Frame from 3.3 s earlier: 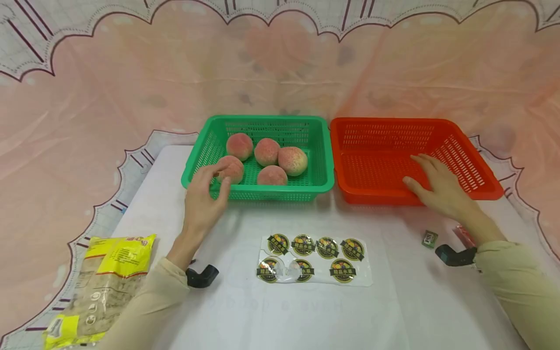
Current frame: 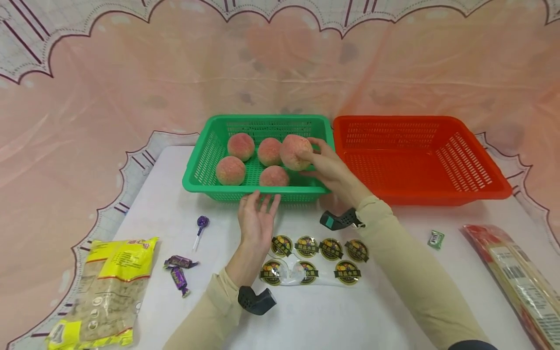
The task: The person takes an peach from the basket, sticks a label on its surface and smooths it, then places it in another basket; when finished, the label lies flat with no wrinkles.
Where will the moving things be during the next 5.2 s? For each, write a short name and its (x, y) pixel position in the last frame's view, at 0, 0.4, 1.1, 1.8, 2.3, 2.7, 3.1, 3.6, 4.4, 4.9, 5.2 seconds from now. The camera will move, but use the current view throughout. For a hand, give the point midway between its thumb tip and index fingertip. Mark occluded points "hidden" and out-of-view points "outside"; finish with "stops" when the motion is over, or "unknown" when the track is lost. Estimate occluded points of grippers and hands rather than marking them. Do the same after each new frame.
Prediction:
pink peach: (296, 153) (308, 157) (336, 195) (327, 217) (321, 219) stops
round black and gold sticker: (281, 245) (281, 245) (281, 245) (281, 245) (281, 245) (281, 245) (278, 245) (309, 228) (318, 224) stops
left hand: (252, 191) (252, 190) (252, 189) (269, 198) (279, 233) (279, 241) (275, 241) (300, 222) (307, 210) (309, 215) (312, 216)
right hand: (296, 146) (311, 150) (340, 190) (329, 212) (324, 217) (323, 215) (331, 217) (325, 229) (319, 210) stops

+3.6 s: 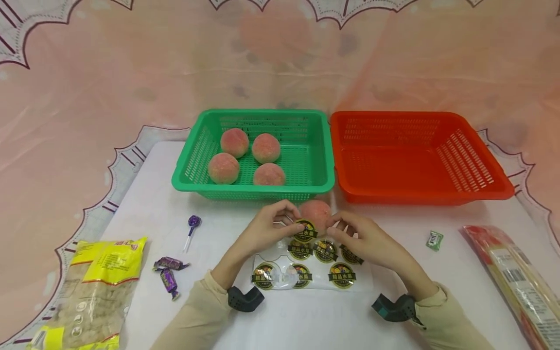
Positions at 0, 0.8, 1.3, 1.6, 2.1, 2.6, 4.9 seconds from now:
pink peach: (315, 217) (313, 216) (313, 217) (315, 218) (315, 218) (316, 217) (403, 144)
round black and gold sticker: (304, 230) (313, 226) (314, 223) (314, 225) (312, 226) (315, 227) (405, 142)
left hand: (295, 224) (303, 211) (305, 216) (308, 217) (307, 219) (310, 221) (400, 137)
right hand: (321, 231) (315, 211) (314, 216) (315, 215) (313, 213) (319, 212) unknown

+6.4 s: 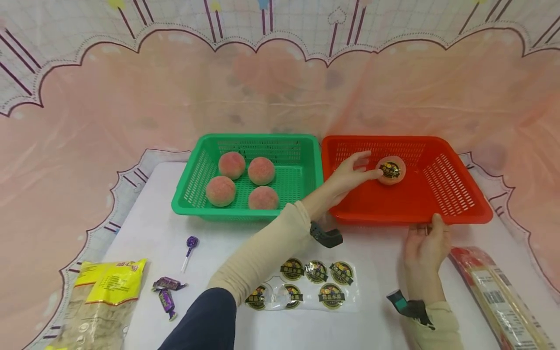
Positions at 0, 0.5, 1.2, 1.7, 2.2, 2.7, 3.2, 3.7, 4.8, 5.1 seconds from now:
pink peach: (261, 171) (261, 171) (261, 171) (261, 171) (261, 171) (261, 171) (259, 173) (258, 167) (300, 182) (310, 210)
left hand: (372, 161) (319, 196) (234, 214) stops
right hand: (433, 211) (437, 215) (382, 191) (303, 170) (265, 156) (266, 162) (253, 166) (252, 156) (300, 170) (311, 200)

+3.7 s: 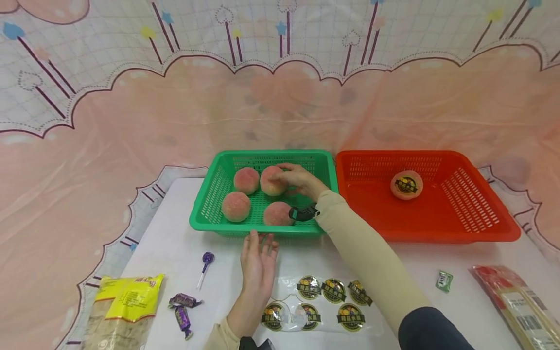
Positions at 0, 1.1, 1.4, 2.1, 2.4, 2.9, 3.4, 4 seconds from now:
pink peach: (274, 181) (318, 196) (329, 224) (328, 259) stops
round black and gold sticker: (309, 287) (309, 287) (309, 287) (309, 287) (309, 287) (311, 285) (308, 286) (321, 275)
left hand: (249, 230) (249, 229) (249, 228) (251, 227) (265, 228) (306, 275) (303, 282) (314, 271)
right hand: (268, 171) (317, 184) (329, 213) (325, 250) (326, 249) (327, 251) (333, 255) (337, 271)

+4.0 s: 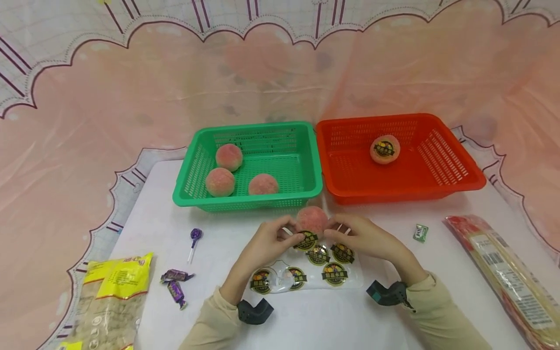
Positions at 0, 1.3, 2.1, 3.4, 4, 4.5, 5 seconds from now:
round black and gold sticker: (304, 239) (315, 228) (312, 229) (310, 224) (311, 225) (311, 228) (310, 230)
left hand: (298, 236) (303, 223) (299, 227) (294, 229) (303, 217) (307, 220) (310, 222)
right hand: (319, 234) (317, 230) (318, 231) (318, 238) (315, 219) (312, 220) (308, 217)

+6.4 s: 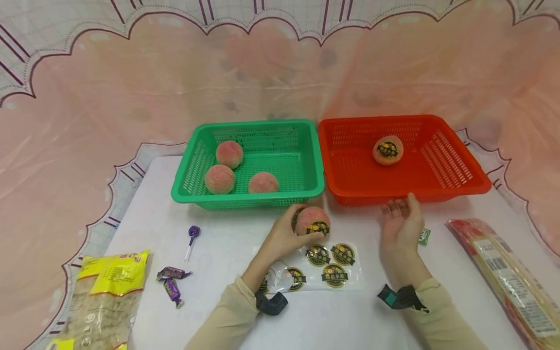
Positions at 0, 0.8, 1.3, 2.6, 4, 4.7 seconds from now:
pink peach: (312, 224) (343, 147) (362, 129) (358, 151) stops
round black and gold sticker: (318, 229) (349, 145) (369, 125) (365, 148) stops
left hand: (310, 219) (339, 137) (356, 120) (350, 143) (269, 208) (234, 197)
right hand: (398, 194) (432, 187) (433, 187) (431, 186) (433, 188) (422, 176)

